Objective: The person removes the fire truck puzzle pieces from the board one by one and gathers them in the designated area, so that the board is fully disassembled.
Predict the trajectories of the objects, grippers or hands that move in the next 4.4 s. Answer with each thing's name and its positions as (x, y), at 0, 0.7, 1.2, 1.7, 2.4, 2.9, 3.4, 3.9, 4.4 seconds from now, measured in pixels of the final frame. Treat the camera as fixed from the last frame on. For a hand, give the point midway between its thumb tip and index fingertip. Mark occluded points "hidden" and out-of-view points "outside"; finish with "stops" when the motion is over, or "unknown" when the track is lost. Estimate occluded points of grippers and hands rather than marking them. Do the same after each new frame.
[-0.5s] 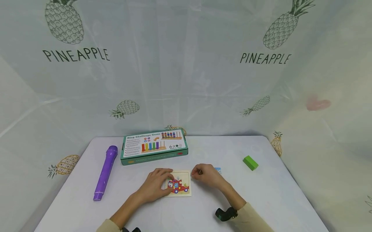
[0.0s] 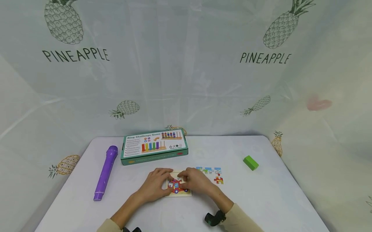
red and blue truck cab puzzle piece: (178, 184) (178, 183) (177, 183) (178, 183) (178, 182) (203, 180) (210, 180) stops
right hand: (178, 185) (178, 184) (178, 184) (178, 182) (181, 177) (205, 177) (213, 179) stops

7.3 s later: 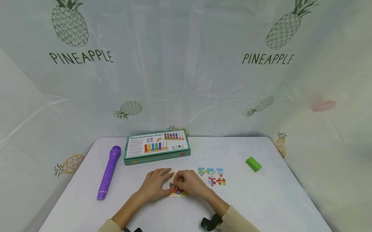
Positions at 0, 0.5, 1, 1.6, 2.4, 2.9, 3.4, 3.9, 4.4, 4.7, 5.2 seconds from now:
white and red truck front puzzle piece: (174, 186) (173, 182) (191, 178) (202, 181) (202, 181) (202, 180) (202, 180) (202, 181) hidden hidden hidden
right hand: (174, 187) (175, 181) (193, 177) (204, 181) (204, 181) (204, 181) (204, 181) (203, 181) (193, 185) (188, 189) (187, 191)

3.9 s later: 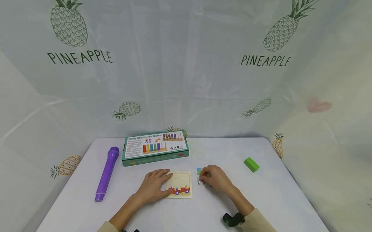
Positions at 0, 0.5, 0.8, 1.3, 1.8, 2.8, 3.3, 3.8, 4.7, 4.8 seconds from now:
truck rear wheel corner puzzle piece: (187, 191) (187, 191) (187, 191) (187, 192) (187, 191) (211, 190) (222, 193) stops
left hand: (173, 186) (177, 192) stops
right hand: (202, 181) (191, 186) (187, 190) (185, 191) (186, 190) (213, 188) (223, 192) (223, 192) (214, 190) (210, 189)

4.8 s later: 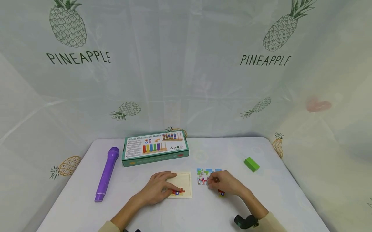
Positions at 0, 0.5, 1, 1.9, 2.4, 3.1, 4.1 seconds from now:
truck front wheel edge puzzle piece: (178, 193) (178, 193) (178, 192) (178, 192) (181, 190) (202, 188) (211, 192)
right hand: (210, 189) (189, 193) (181, 195) (181, 195) (185, 192) (206, 189) (214, 191)

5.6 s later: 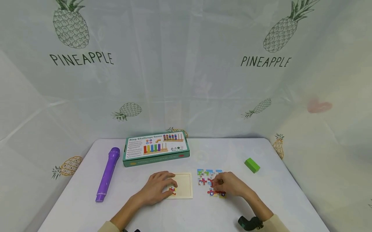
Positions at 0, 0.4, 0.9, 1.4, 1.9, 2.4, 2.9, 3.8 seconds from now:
truck bumper corner puzzle piece: (173, 192) (173, 192) (173, 192) (172, 192) (172, 192) (184, 188) (201, 192) (203, 192)
right hand: (215, 191) (200, 190) (178, 195) (173, 194) (173, 191) (186, 186) (203, 190) (203, 189)

